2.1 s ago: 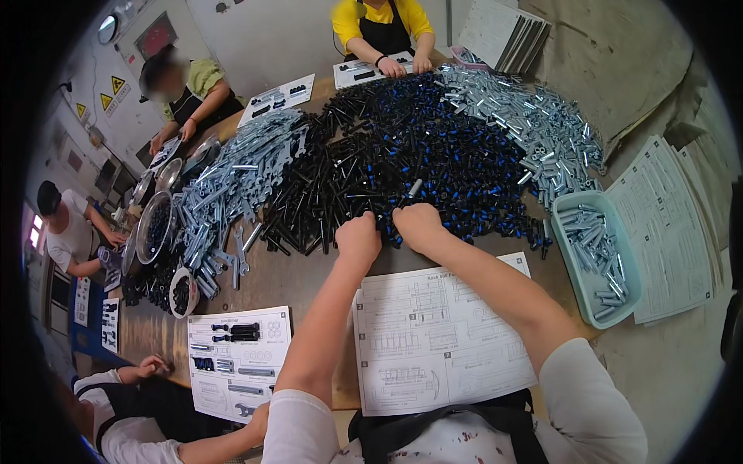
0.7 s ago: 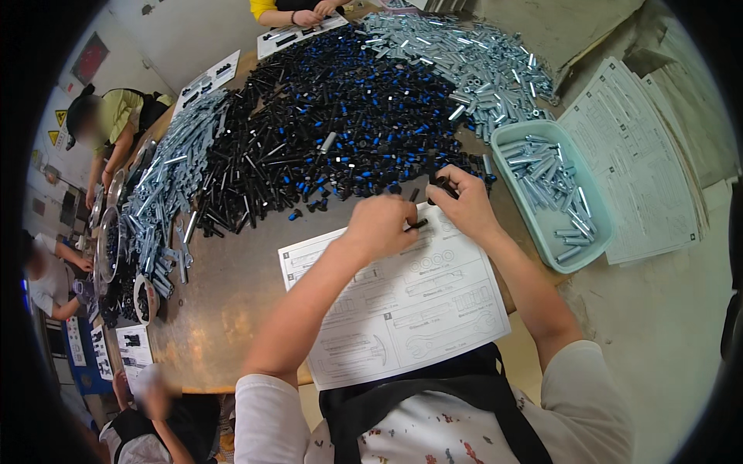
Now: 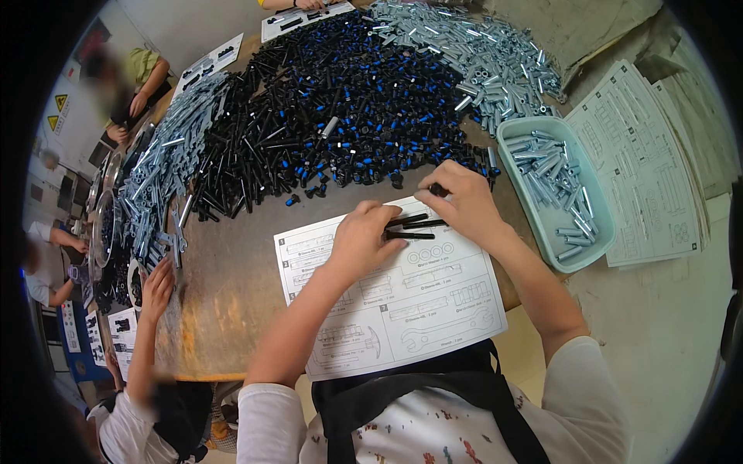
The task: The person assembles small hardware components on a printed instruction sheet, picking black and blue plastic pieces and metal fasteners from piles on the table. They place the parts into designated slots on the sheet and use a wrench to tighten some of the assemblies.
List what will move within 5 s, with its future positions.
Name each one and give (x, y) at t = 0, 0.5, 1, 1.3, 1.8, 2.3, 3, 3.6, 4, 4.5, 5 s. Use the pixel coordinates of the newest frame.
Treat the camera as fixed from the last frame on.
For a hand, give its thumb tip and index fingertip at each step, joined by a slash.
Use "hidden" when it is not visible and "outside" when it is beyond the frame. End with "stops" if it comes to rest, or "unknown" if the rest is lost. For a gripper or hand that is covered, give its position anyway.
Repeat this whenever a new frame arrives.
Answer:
small bunch of blue-tipped bolts: hidden hidden hidden hidden hidden hidden (468, 277) (463, 288) (464, 286) (453, 282) (468, 288)
left hand: (401, 241)/(395, 214) (412, 242)/(399, 215) (410, 241)/(398, 216) (406, 241)/(397, 217) (398, 215)/(389, 199) (374, 173)/(370, 165) (469, 292)/(461, 287) (476, 177)/(473, 168) (456, 288)/(448, 289) (449, 297)/(451, 267) (467, 301)/(468, 268)
right hand: (423, 197)/(427, 186) (431, 211)/(425, 195) (432, 239)/(438, 189) (432, 235)/(428, 197) (411, 200)/(411, 173) (391, 174)/(394, 163) (478, 266)/(475, 260) (487, 193)/(487, 182) (473, 198)/(475, 196) (461, 278)/(459, 273) (479, 304)/(476, 281)

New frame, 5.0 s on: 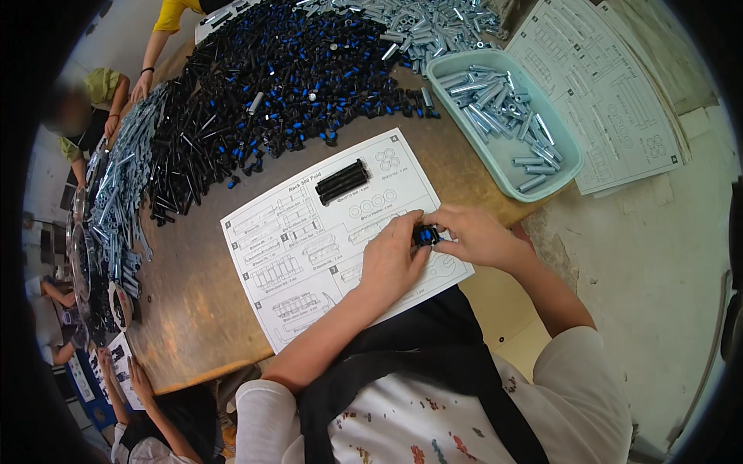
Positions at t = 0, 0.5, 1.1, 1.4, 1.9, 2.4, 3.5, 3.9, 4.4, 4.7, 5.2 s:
blue-tipped black bolt: hidden hidden hidden (288, 170) (278, 202) stops
blue-tipped black bolt: hidden hidden hidden (325, 140) (295, 194) stops
blue-tipped black bolt: hidden hidden hidden hidden hidden (256, 170) (288, 222) stops
blue-tipped black bolt: hidden hidden hidden hidden hidden (323, 138) (310, 217) (316, 210) (304, 210) stops
left hand: (425, 249)/(418, 213) (427, 254)/(421, 213) (341, 148)/(336, 141) (295, 177)/(295, 168) (294, 205)/(290, 201) (272, 173)/(259, 169) (300, 227)/(296, 218) (301, 224)/(298, 216) (270, 204)/(265, 198) (246, 177)/(239, 177) (302, 279)/(299, 270)
right hand: (439, 249)/(430, 226) (441, 250)/(433, 224) (342, 126)/(341, 121) (333, 150)/(332, 142) (312, 194)/(312, 190) (327, 141)/(335, 135) (323, 217)/(322, 209) (329, 211)/(330, 206) (301, 189)/(297, 180) (261, 169)/(253, 163) (297, 250)/(302, 245)

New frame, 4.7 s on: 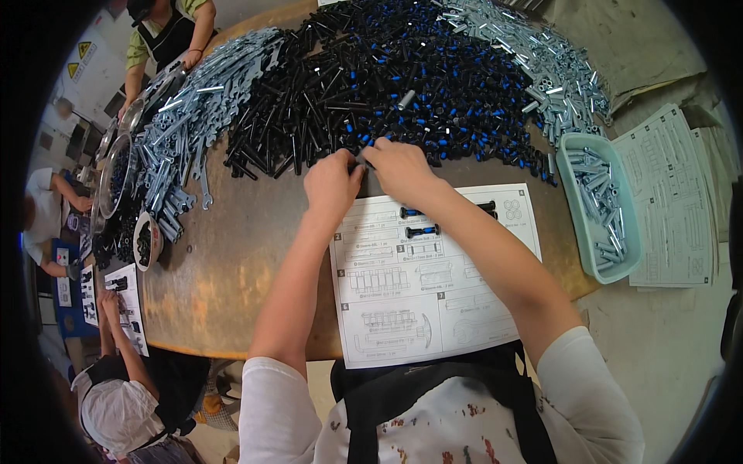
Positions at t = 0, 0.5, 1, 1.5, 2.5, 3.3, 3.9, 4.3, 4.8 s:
large bunch of blue-tipped bolts: hidden (399, 278) (396, 282) (396, 278) (376, 280) (386, 279) (386, 279) (386, 279) (372, 284)
left hand: (361, 167)/(350, 164) (397, 293)/(397, 283) (394, 270)/(397, 262) (389, 179)/(380, 181) (375, 291)/(366, 291) (356, 269)/(356, 260) (387, 191)/(387, 183) (419, 159)/(403, 158) (361, 292)/(356, 282)
right hand: (381, 166)/(373, 157) (405, 264)/(409, 261) (434, 200)/(426, 194) (436, 193)/(437, 186) (378, 264)/(380, 258) (418, 213)/(417, 204) (437, 160)/(428, 154) (431, 150)/(436, 146) (358, 263)/(354, 258)

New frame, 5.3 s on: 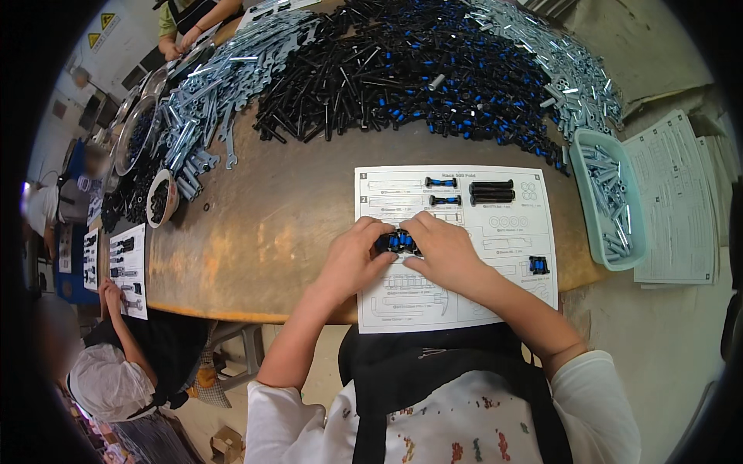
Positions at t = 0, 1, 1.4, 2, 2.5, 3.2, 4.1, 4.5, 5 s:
long silver sleeves: hidden hidden (606, 207) (389, 215) (403, 215) stops
bunch of short silver sleeves: hidden hidden hidden hidden hidden hidden (473, 131) (458, 239) (455, 239)
left hand: (391, 260)/(389, 232) (321, 232)/(321, 221) (332, 231)/(333, 225) (331, 236)/(332, 233) (322, 237)/(325, 234) (351, 181)/(350, 174) (460, 131)/(462, 123) (442, 248)/(456, 220) (444, 253)/(446, 242)
right hand: (410, 261)/(408, 232) (595, 194)/(601, 186) (602, 209)/(606, 202) (415, 223)/(405, 218) (541, 158)/(543, 147) (557, 156)/(562, 145) (539, 141)/(539, 126) (474, 220)/(465, 210) (465, 236)/(461, 232)

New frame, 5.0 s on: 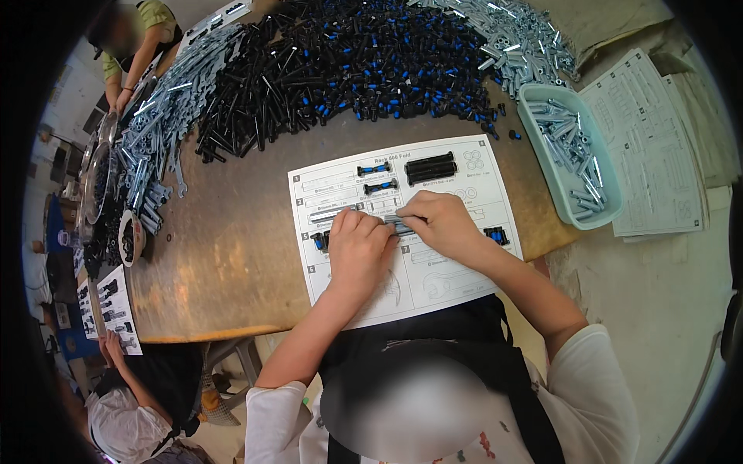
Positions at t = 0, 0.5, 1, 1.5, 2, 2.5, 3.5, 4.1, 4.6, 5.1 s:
bunch of silver sleeves: hidden hidden hidden (454, 155) (459, 211) (457, 216) stops
pair of silver sleeves: hidden hidden hidden hidden hidden hidden (490, 70) (443, 249) (448, 250) (438, 255)
left hand: (392, 239)/(391, 229) (299, 235)/(298, 236) (284, 244)/(285, 246) (277, 234)/(284, 239) (442, 232)/(440, 215) (407, 219)/(405, 206) (273, 235)/(275, 236) (429, 269)/(427, 245) (429, 261)/(427, 245) (442, 227)/(440, 220)
right hand: (410, 219)/(406, 215) (491, 94)/(485, 81) (484, 59)/(488, 48) (458, 161)/(452, 150) (475, 212)/(470, 202) (479, 158)/(473, 147) (497, 81)/(499, 77) (459, 256)/(454, 238) (473, 242)/(470, 228) (478, 220)/(475, 209)

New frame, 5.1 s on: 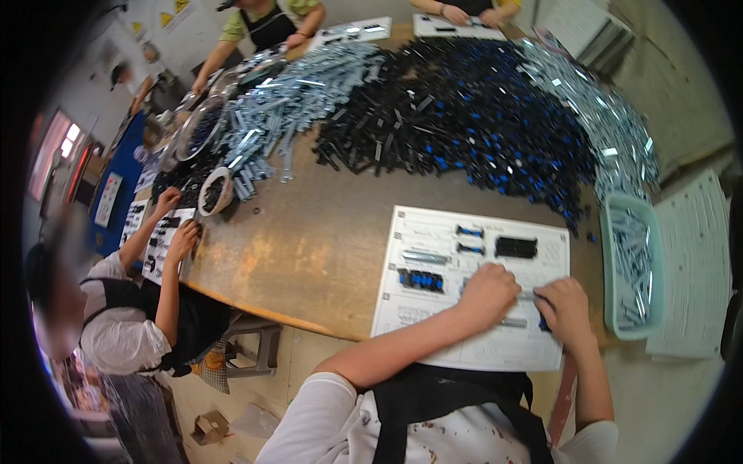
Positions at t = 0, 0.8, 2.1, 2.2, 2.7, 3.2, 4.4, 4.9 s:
silver open-end wrench: hidden hidden (376, 246) (381, 253) (436, 332) (470, 348) (498, 352) (506, 351)
silver open-end wrench: hidden hidden (420, 267) (425, 268) (454, 320) (479, 343) (500, 350) (508, 348)
left hand: (510, 301)/(511, 294) (299, 150)/(289, 149) (381, 268)/(391, 248) (372, 260)/(394, 248) (428, 278)/(467, 319) (450, 289)/(488, 349) (476, 361)/(474, 338) (468, 361)/(460, 336)
right hand: (541, 303)/(542, 294) (546, 315)/(545, 307) (431, 301)/(423, 305) (441, 300)/(432, 304) (500, 320)/(481, 313) (515, 350)/(499, 348) (528, 358)/(529, 345) (574, 244)/(569, 233)

